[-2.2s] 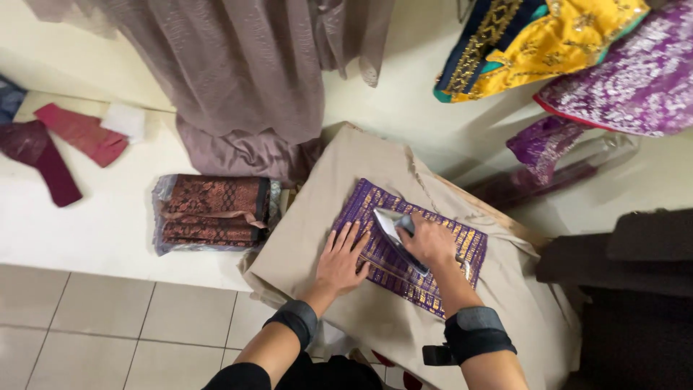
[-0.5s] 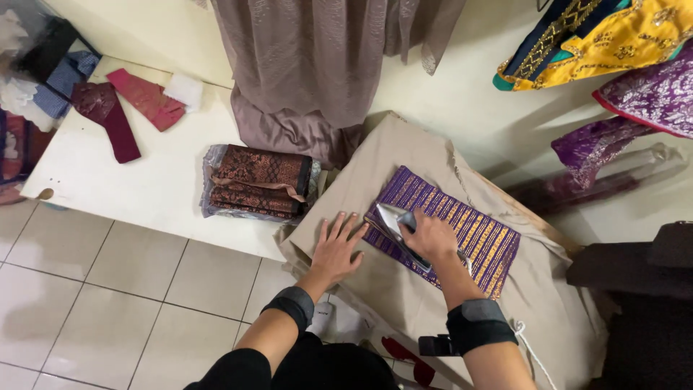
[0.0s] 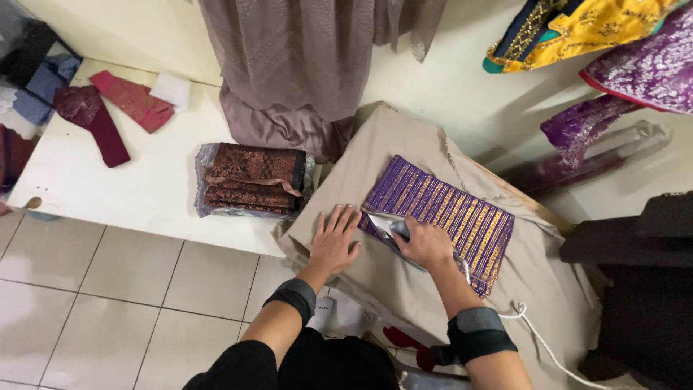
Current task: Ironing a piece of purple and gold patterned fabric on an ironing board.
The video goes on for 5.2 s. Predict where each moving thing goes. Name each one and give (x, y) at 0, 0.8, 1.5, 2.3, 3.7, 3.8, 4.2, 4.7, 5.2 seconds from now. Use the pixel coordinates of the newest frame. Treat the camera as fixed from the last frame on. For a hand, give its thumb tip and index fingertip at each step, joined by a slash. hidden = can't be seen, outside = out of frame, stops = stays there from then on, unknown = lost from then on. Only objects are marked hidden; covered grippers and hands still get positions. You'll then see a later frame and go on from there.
blue and silver clothes iron: (397, 232) (451, 250) (454, 245) (484, 250) (471, 240) (465, 238) (471, 240) (470, 237) (468, 263)
left hand: (357, 244)/(361, 213) (410, 239)/(419, 214) stops
right hand: (397, 239)/(409, 227) (456, 234)/(470, 240) (457, 236)/(471, 238) (493, 234)/(505, 244) (478, 226)/(490, 235) (469, 226)/(480, 235) (479, 224)/(489, 233) (478, 221)/(490, 229) (479, 248)/(487, 257)

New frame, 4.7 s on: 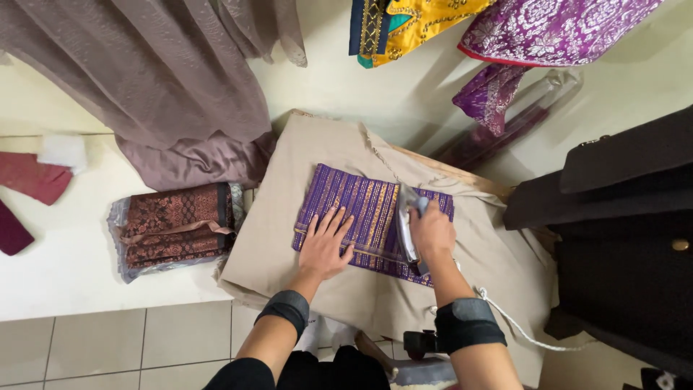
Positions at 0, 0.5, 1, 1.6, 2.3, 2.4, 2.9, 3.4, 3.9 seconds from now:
blue and silver clothes iron: (413, 227) (416, 254) (510, 232) (495, 253) (503, 253) stops
left hand: (351, 247)/(352, 217) (352, 246)/(352, 218) (350, 247)/(351, 218) (346, 247)/(349, 224) (323, 250)/(328, 232) (321, 250)/(324, 223) (327, 215)/(331, 200) (329, 187)/(333, 173) (336, 176)/(332, 175)
right hand: (412, 212)/(427, 215) (418, 238)/(431, 244) (527, 242)/(523, 239) (494, 272)/(509, 273) (395, 266)/(399, 256) (391, 265)/(391, 259) (406, 235)/(412, 221) (413, 214)/(422, 195) (423, 211)/(434, 205)

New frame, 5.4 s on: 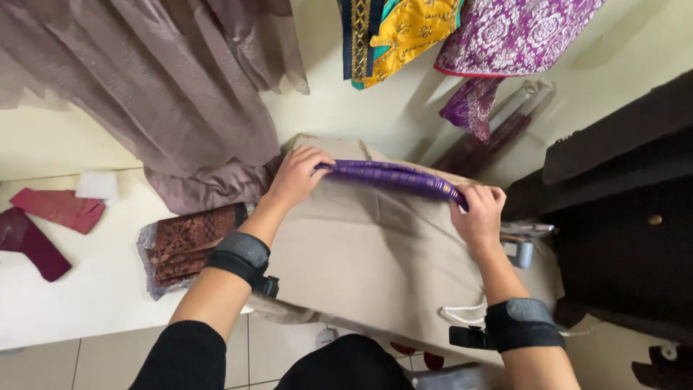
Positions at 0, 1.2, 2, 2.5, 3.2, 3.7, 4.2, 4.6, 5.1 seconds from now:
folded purple and gold striped fabric: (392, 179) (368, 218) (372, 219) (370, 215) (376, 224) (382, 215) (385, 215) (377, 219) (377, 219)
left hand: (329, 170)/(334, 162) (315, 242)/(318, 230) (314, 236)/(318, 234) (314, 226)/(307, 207) (322, 199)/(314, 191) (322, 194)/(318, 190) (334, 201)/(328, 179) (362, 228)/(362, 203) (376, 253)/(380, 226)
right hand: (453, 198)/(455, 187) (417, 264)/(417, 252) (420, 266)/(420, 263) (421, 248)/(432, 241) (437, 224)/(445, 225) (448, 202)/(455, 197) (447, 198)/(451, 195) (405, 224)/(423, 205) (460, 256)/(475, 259)

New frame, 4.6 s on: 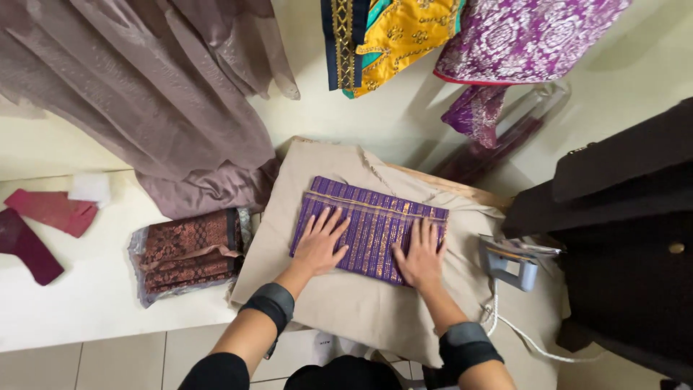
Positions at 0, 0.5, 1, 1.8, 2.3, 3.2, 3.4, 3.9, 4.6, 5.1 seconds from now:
blue and silver clothes iron: (512, 261) (512, 261) (497, 262) (424, 273) (428, 258) (429, 253) (428, 256) (434, 248) (435, 251) (423, 267)
left hand: (346, 247)/(348, 219) (360, 275)/(365, 245) (375, 280)/(379, 252) (391, 270)/(389, 240) (395, 268)/(393, 237) (397, 269)/(396, 237) (396, 269)/(396, 236) (400, 269)/(399, 236) (402, 268)/(400, 235) (394, 264)/(391, 230)
right hand: (394, 242)/(415, 222) (452, 279)/(466, 283) (496, 269)/(514, 275) (423, 256)/(434, 265) (431, 241)/(440, 251) (433, 233)/(443, 241) (433, 239)/(442, 249) (435, 229)/(445, 240) (438, 232)/(450, 239) (419, 249)/(433, 252)

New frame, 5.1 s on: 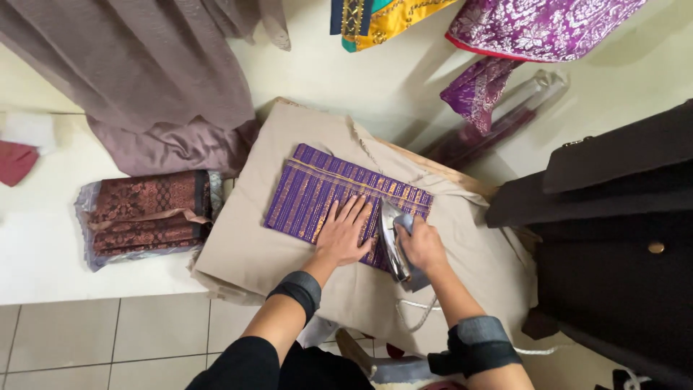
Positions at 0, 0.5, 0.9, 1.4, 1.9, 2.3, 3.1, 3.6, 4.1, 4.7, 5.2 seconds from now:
blue and silver clothes iron: (400, 244) (380, 229) (367, 233) (366, 243) (368, 251) (352, 251) (326, 241) (304, 232) (295, 224) (310, 197) (312, 193)
left hand: (371, 240)/(370, 204) (314, 227)/(312, 198) (305, 227)/(302, 196) (306, 224)/(303, 195) (302, 223)/(300, 192) (301, 222)/(299, 191) (269, 223)/(268, 195) (257, 222)/(254, 192) (261, 224)/(252, 191) (263, 224)/(266, 203) (266, 224)/(269, 201)
right hand: (398, 226)/(411, 230) (376, 221)/(391, 215) (364, 228)/(376, 220) (365, 241)/(375, 233) (368, 258)/(378, 247) (349, 259)/(361, 248) (321, 252)/(333, 237) (302, 237)/(316, 223) (291, 230)/(306, 216) (301, 191)/(320, 186) (301, 185)/(321, 181)

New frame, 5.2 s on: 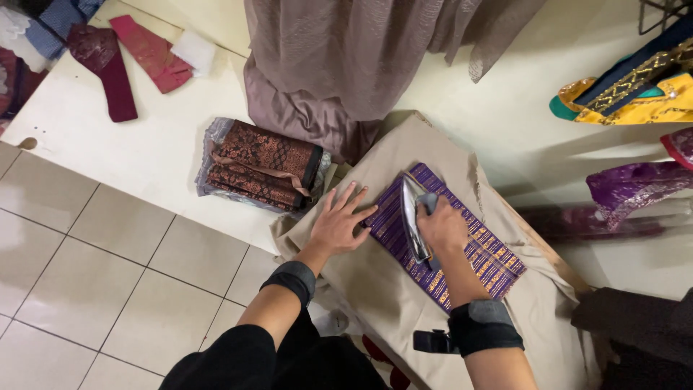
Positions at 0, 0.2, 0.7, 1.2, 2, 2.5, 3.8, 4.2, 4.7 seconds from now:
blue and silver clothes iron: (420, 219) (419, 222) (430, 216) (428, 209) (491, 274) (500, 293) (490, 278) (505, 277) (503, 280)
left hand: (367, 229)/(377, 209) (369, 231)/(377, 210) (370, 231)/(379, 209) (371, 232)/(377, 212) (387, 229)/(398, 207) (435, 258)/(445, 228) (441, 259)/(449, 229) stops
right hand: (415, 209)/(433, 212) (416, 212)/(434, 215) (430, 202)/(447, 209) (425, 196)/(442, 202) (495, 258)/(509, 269) (510, 280)/(516, 290) (490, 268)/(502, 273) (512, 263)/(522, 274) (512, 266)/(519, 276)

